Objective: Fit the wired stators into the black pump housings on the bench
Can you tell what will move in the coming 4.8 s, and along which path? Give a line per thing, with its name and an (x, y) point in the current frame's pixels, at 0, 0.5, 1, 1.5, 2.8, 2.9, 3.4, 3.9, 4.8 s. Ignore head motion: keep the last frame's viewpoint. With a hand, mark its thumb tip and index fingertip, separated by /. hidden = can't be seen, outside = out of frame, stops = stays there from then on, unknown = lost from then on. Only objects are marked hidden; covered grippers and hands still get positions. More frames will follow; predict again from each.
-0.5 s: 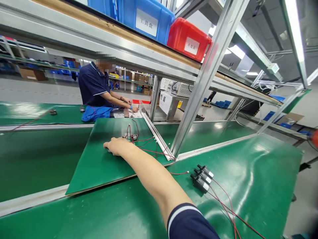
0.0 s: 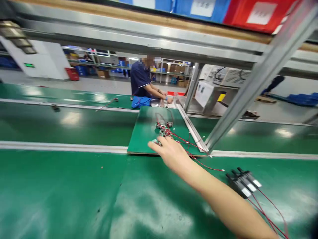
black pump housing: hidden hidden (143, 203) (152, 215) (155, 217) (160, 216) outside stops
black pump housing: hidden hidden (144, 178) (147, 176) (147, 176) (147, 176) (147, 176) (151, 195) (159, 212)
stator with red wire: hidden (175, 205) (168, 198) (171, 198) (159, 215) (164, 213) hidden hidden hidden
stator with red wire: (157, 142) (167, 198) hidden hidden (177, 200) (177, 200) (180, 204) (178, 206) (165, 211)
right hand: (163, 150)/(150, 145) (174, 211)/(162, 188) (169, 205)/(165, 188) (174, 210)/(167, 190) (162, 238)/(162, 221) (168, 228)/(167, 218) (185, 199)/(171, 201) (185, 204)/(175, 202) (162, 232)/(165, 204)

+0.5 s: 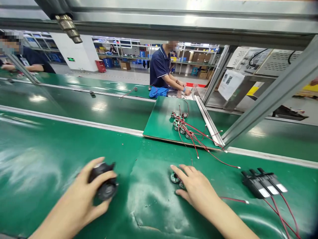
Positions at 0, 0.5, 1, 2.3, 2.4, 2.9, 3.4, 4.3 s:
black pump housing: hidden (154, 174) (161, 183) (164, 185) (168, 186) (176, 212) stops
black pump housing: hidden (157, 157) (159, 155) (159, 155) (159, 155) (159, 155) (161, 170) (168, 181)
stator with red wire: (182, 185) (177, 177) (179, 174) (167, 186) (172, 186) hidden hidden hidden
stator with red wire: (175, 177) hidden hidden (185, 179) (185, 179) (187, 183) (185, 185) (173, 184)
right hand: (181, 189)/(172, 168) (177, 183)/(174, 168) (181, 184)/(176, 167) (168, 203)/(169, 191) (174, 197)/(174, 190) (192, 181)/(179, 180) (192, 185)/(182, 181) (168, 197)/(173, 179)

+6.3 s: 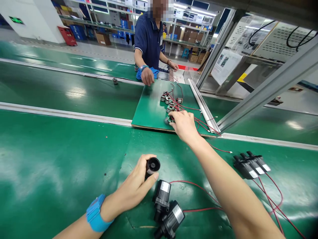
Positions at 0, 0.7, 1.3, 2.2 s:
black pump housing: (172, 219) (172, 219) (172, 219) (191, 232)
black pump housing: (162, 195) (162, 195) (162, 195) (187, 209)
black pump housing: (152, 167) (160, 182) (161, 177) (174, 188)
stator with red wire: (168, 120) (169, 179) (164, 173) hidden
left hand: (156, 173)/(156, 159) (169, 188)/(169, 172) (162, 186)/(169, 183) outside/(186, 187)
right hand: (172, 122)/(169, 116) (165, 193)/(166, 172) (161, 192)/(163, 175) (204, 232)/(192, 179)

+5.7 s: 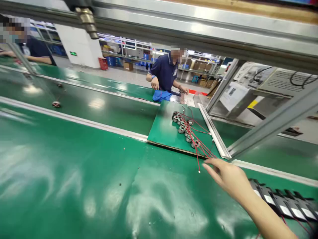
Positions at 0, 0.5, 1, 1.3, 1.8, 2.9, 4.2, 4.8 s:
black pump housing: hidden hidden hidden (161, 169) (170, 160) (187, 201) (186, 217) (185, 220)
black pump housing: hidden hidden hidden hidden (158, 156) (155, 168) (155, 168) (162, 171)
black pump housing: hidden hidden hidden (155, 159) (149, 146) stops
stator with red wire: hidden hidden hidden hidden (182, 130) (192, 199) hidden hidden
stator with red wire: hidden hidden hidden hidden hidden (200, 146) (200, 146) (191, 139)
right hand: (206, 166)/(206, 164) (193, 141)/(195, 137) (201, 145)/(199, 137) (193, 139)/(191, 132) (185, 130)/(182, 128) (196, 211)/(193, 196) (190, 200)/(191, 199) (192, 139)/(188, 135)

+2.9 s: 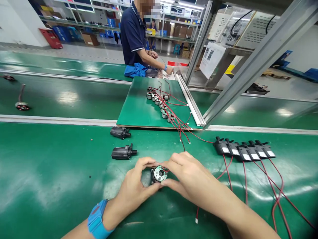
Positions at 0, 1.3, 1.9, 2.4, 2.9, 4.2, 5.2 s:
black pump housing: (155, 176) (155, 190) (154, 193) stops
black pump housing: (123, 153) (123, 153) (134, 153) (139, 156) (141, 162) (147, 165) (152, 177)
black pump housing: (120, 133) (120, 133) (120, 133) (120, 133) (120, 133) (120, 133) (126, 145)
stator with red wire: (170, 119) (170, 119) (164, 114) (146, 135) (145, 157) hidden hidden
left hand: (160, 180)/(154, 161) (155, 175)/(159, 164) (136, 162)/(134, 158) (146, 162)/(143, 149) (150, 166)/(146, 150) (147, 162)/(151, 153) (132, 143)/(129, 139)
right hand: (163, 183)/(161, 170) (161, 173)/(164, 172) (166, 114)/(162, 110) (152, 140)/(147, 129) (146, 166)/(141, 151) (148, 160)/(150, 157) (178, 119)/(171, 112)

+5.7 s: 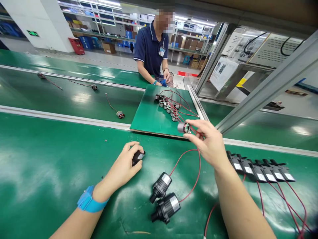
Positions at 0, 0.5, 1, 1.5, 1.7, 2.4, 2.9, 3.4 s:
black pump housing: (168, 207) (168, 207) (168, 207) (168, 207) (168, 207) (168, 207) (168, 207) (175, 202)
black pump housing: (138, 157) (157, 165) (157, 165) (157, 165) (160, 166) (150, 167) (148, 165) (161, 159)
stator with red wire: (184, 127) (166, 146) (173, 138) (171, 151) (171, 152) (155, 163) (150, 160) hidden
left hand: (142, 160)/(143, 153) (128, 123)/(130, 125) (133, 116)/(130, 112) (159, 171)/(157, 156) (159, 173)/(163, 159) (158, 173)/(156, 159) (151, 170)/(157, 165) (179, 215)/(175, 198)
right hand: (186, 134)/(186, 122) (166, 155)/(164, 140) (172, 150)/(169, 137) (170, 160)/(168, 146) (170, 161)/(169, 146) (153, 178)/(154, 158) (151, 173)/(150, 162) (165, 162)/(161, 155)

